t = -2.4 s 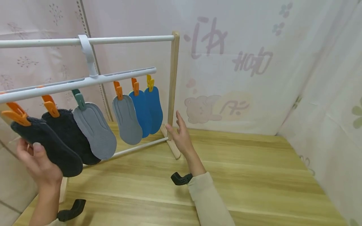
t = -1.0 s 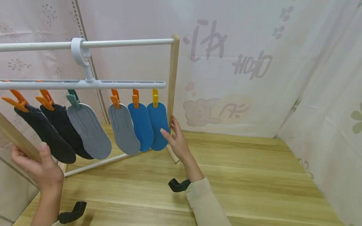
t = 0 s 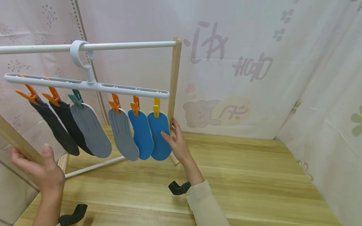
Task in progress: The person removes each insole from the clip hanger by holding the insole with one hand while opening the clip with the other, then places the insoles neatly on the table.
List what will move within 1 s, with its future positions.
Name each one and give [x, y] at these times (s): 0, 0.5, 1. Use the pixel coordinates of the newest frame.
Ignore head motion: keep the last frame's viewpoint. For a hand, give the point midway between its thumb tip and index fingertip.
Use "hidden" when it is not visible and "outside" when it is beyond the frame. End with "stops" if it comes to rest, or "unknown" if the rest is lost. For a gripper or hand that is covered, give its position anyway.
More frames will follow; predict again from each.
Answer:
left hand: [41, 145] [39, 144] [44, 136]

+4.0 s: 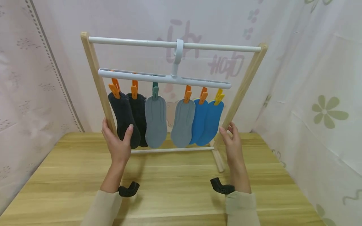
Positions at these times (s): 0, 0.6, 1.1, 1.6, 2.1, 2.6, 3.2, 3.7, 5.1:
left hand: [125, 121] [120, 120] [124, 124] [120, 124] [117, 123] [113, 121] [110, 122] [110, 124] [113, 123]
right hand: [232, 124] [227, 126] [229, 123] [226, 124] [227, 123] [239, 120] [200, 126] [166, 124] [133, 126]

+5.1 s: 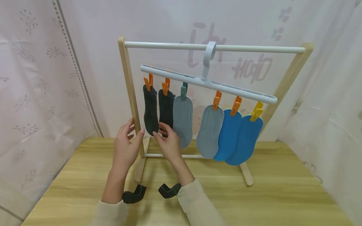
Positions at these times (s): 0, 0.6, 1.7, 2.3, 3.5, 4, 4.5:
dark gray insole: [150, 111] [148, 117] [152, 134] [152, 139] [158, 147] stops
left hand: [144, 123] [144, 123] [145, 124] [148, 110] [158, 89] [158, 89] [157, 86]
right hand: [163, 127] [160, 130] [167, 142] stops

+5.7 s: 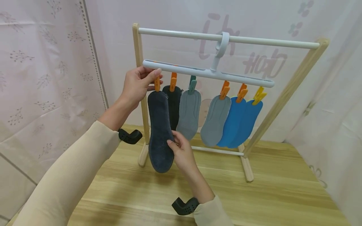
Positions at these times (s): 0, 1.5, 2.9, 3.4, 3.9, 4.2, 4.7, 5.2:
dark gray insole: [161, 132] [154, 164] [150, 175] stops
right hand: [173, 136] [165, 162] [161, 172] [163, 173] [163, 171] [163, 164] [160, 143] [170, 125]

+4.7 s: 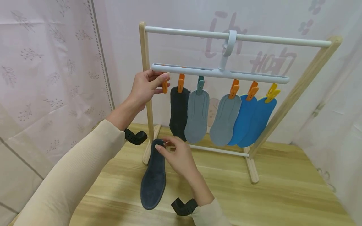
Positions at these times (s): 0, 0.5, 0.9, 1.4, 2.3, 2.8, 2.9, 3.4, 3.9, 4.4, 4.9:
dark gray insole: [179, 114] [179, 114] [179, 114] [183, 114] [179, 119] [177, 122] stops
left hand: [174, 75] [174, 76] [175, 77] [175, 77] [175, 78] [175, 79] [175, 78] [177, 78] [185, 79] [189, 79] [189, 79]
right hand: [164, 142] [175, 124] [184, 121] [194, 120] [190, 123] stops

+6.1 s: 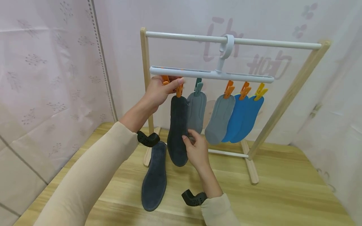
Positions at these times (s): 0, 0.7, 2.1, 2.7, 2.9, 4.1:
dark gray insole: [178, 131] [176, 156] [173, 174] stops
right hand: [189, 133] [185, 156] [182, 166] [182, 168] [182, 168] [189, 148]

